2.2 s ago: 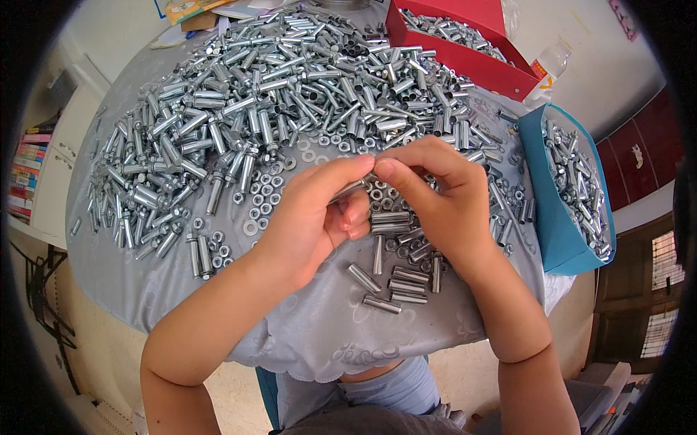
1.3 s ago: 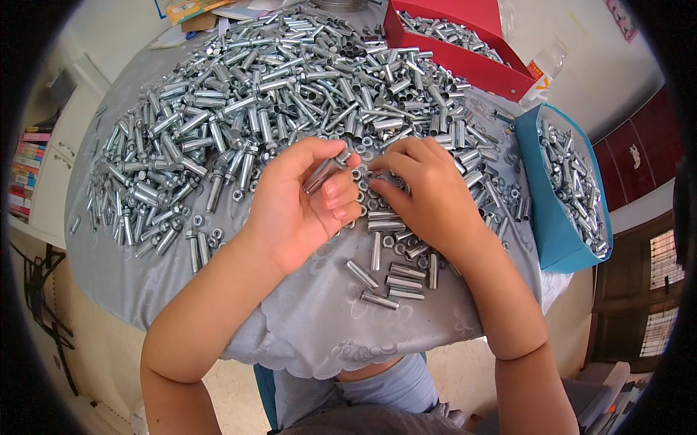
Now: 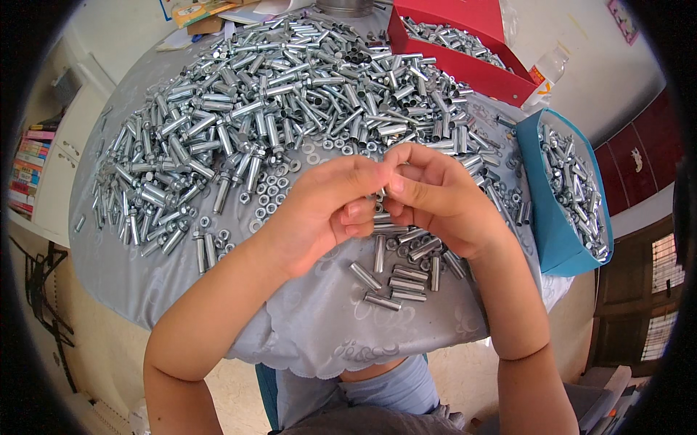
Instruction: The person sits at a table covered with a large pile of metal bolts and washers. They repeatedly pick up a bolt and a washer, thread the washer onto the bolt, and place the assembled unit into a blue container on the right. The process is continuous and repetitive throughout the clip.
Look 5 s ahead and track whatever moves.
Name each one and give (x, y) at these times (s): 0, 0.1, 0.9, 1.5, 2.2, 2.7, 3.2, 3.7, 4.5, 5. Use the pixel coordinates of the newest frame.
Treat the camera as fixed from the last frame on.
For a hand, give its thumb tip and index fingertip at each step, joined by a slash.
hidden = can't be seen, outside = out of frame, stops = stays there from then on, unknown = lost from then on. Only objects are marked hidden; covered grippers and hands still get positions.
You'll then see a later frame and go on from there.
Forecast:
silver sleeved anchor bolt: hidden hidden hidden (354, 177) (356, 180) (348, 183) (347, 179) (352, 188) (354, 190) (365, 201)
silver hex nut: (382, 192) (382, 192) (381, 182) (380, 176) (372, 180) (370, 186) (368, 179) (371, 186) (372, 190) hidden
left hand: (374, 161)/(378, 186) (382, 165)/(383, 191) (364, 159)/(367, 181) (348, 143)/(357, 165) (346, 138)/(353, 164) (342, 144)/(350, 173) (342, 143)/(346, 170) (347, 148)/(353, 174) (349, 152)/(355, 176) (363, 161)/(365, 187)
right hand: (392, 180)/(386, 174) (396, 180)/(388, 174) (387, 187)/(381, 157) (376, 190)/(380, 171) (373, 191)/(381, 178) (372, 196)/(381, 173) (374, 200)/(379, 165) (376, 193)/(384, 167) (375, 204)/(380, 181) (375, 212)/(392, 202)

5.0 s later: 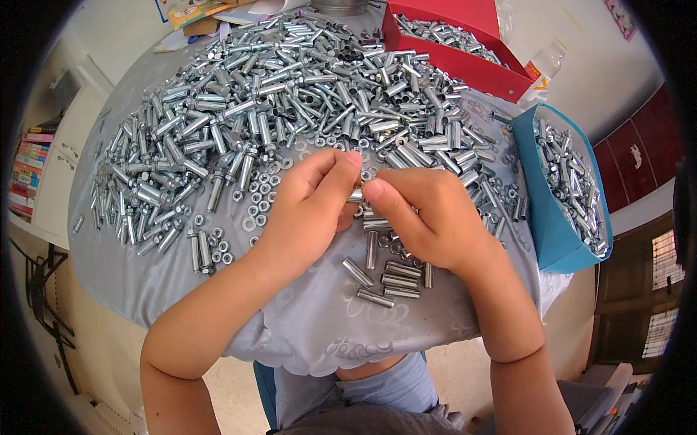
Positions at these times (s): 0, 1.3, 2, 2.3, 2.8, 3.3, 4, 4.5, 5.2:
left hand: (353, 156)/(356, 182) (353, 158)/(355, 174) (392, 199)/(375, 203) (388, 227)/(378, 234) (292, 111)/(283, 88) (282, 169)/(302, 154) (298, 158)/(302, 138) (295, 158)/(304, 141) (293, 150)/(300, 136)
right hand: (366, 207)/(384, 197) (363, 180)/(393, 234) (446, 114)/(428, 158) (450, 113)/(436, 143) (437, 115)/(431, 144) (434, 116)/(429, 145) (394, 171)/(450, 114) (399, 173)/(426, 127) (420, 146)/(425, 131)

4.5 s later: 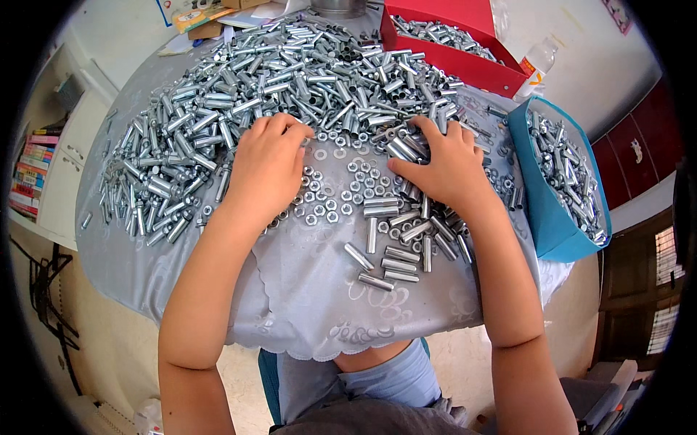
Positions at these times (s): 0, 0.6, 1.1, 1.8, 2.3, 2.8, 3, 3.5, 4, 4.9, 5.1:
silver metal sleeve: hidden (420, 130) (400, 140) (387, 149) (374, 146) (369, 140) (366, 142) (367, 146) (347, 178) (323, 157) (315, 154)
silver threaded bolt: hidden hidden hidden hidden hidden (346, 141) (351, 142) (348, 148) (335, 182) hidden hidden
left hand: (298, 152)/(307, 136) (297, 144)/(303, 132) (303, 142)/(298, 114) (300, 132)/(304, 118) (307, 102)/(303, 98) (341, 123)/(349, 137) (346, 131)/(350, 142) (346, 136)/(348, 148) (340, 120)/(355, 163) (365, 143)/(361, 162) (358, 146)/(353, 160)
right hand: (398, 165)/(423, 122) (417, 139)/(421, 125) (398, 150)/(397, 137) (387, 159)/(387, 145) (382, 135)/(370, 149) (388, 132)/(377, 137) (386, 135)/(378, 137) (378, 147)/(375, 140) (351, 186)/(346, 169) (360, 171)/(362, 159) (364, 164)/(368, 156)

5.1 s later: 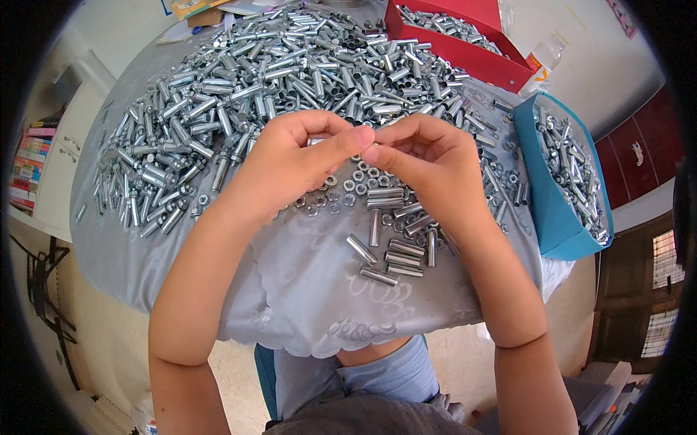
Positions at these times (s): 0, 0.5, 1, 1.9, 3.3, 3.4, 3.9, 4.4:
silver metal sleeve: (317, 141) (309, 138) (301, 136) (331, 142) hidden hidden hidden hidden
flat silver washer: hidden hidden (367, 146) (349, 135) hidden hidden hidden hidden
left hand: (363, 134)/(357, 148) (302, 84)/(308, 103) (346, 123)/(343, 138) (344, 121)/(333, 140) (320, 135)/(323, 149) (321, 133)/(324, 147) (321, 124)/(322, 139) (320, 121)/(322, 136)
right hand: (369, 152)/(373, 144) (349, 189)/(336, 170) (368, 147)/(370, 147) (358, 150)/(360, 141) (403, 252)/(460, 163) (430, 268)/(492, 170) (416, 199)/(458, 114) (376, 67)/(429, 26)

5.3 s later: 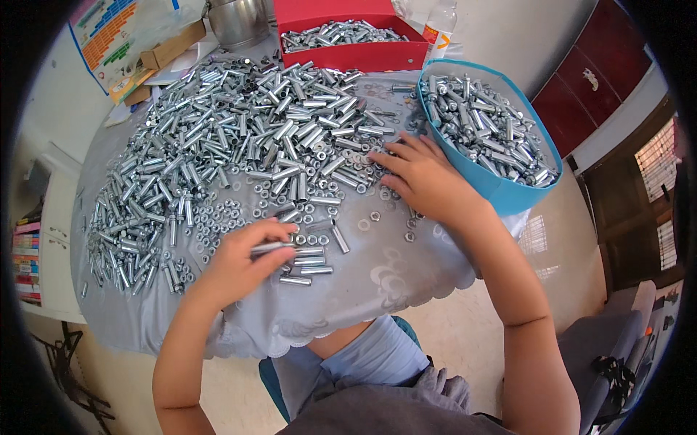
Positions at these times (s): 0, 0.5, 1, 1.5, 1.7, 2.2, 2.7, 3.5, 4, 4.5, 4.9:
silver metal sleeve: (267, 249) (231, 171) (243, 182) (248, 181) (250, 182) (249, 182) hidden hidden hidden hidden hidden
silver threaded bolt: (284, 245) (268, 211) (253, 177) (257, 176) (259, 177) (256, 177) hidden hidden hidden hidden hidden
left hand: (289, 253)/(284, 242) (252, 150)/(259, 154) (267, 163)/(271, 168) (272, 163)/(276, 169) (275, 164)/(277, 170) (274, 164)/(277, 171) (291, 174)/(301, 189) (284, 174)/(293, 186) stops
right hand: (387, 181)/(374, 155) (342, 176)/(325, 174) (352, 186)/(336, 176) (355, 200)/(340, 181) (349, 200)/(339, 185) (330, 174)/(326, 167) (303, 170)/(305, 170) (304, 179)/(304, 173) (299, 190)/(294, 174) (340, 191)/(329, 180) (312, 190)/(318, 184)

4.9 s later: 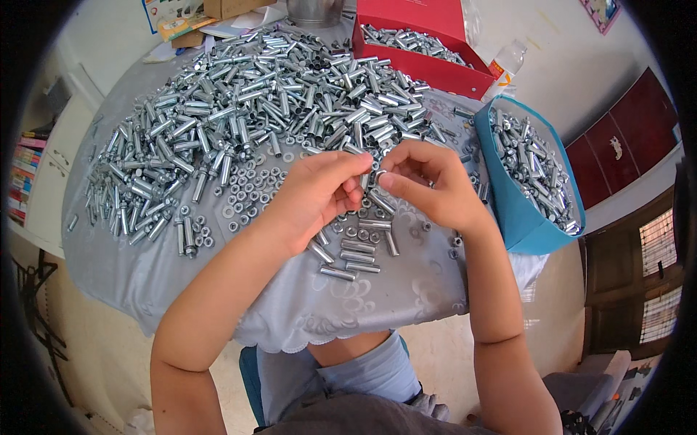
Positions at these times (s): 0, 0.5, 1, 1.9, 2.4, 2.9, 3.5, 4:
silver hex nut: (381, 176) (380, 175) (380, 186) (371, 176) (367, 177) (362, 165) (364, 172) (370, 183)
left hand: (361, 156)/(362, 172) (366, 163)/(363, 182) (368, 168)/(364, 189) (347, 143)/(360, 164) (345, 143)/(351, 166) (338, 138)/(343, 157) (345, 144)/(349, 164) (350, 148)/(354, 172)
right hand: (383, 183)/(387, 179) (385, 176)/(384, 179) (385, 186)/(385, 184) (374, 186)/(368, 163) (369, 191)/(366, 168) (370, 189)/(374, 169) stops

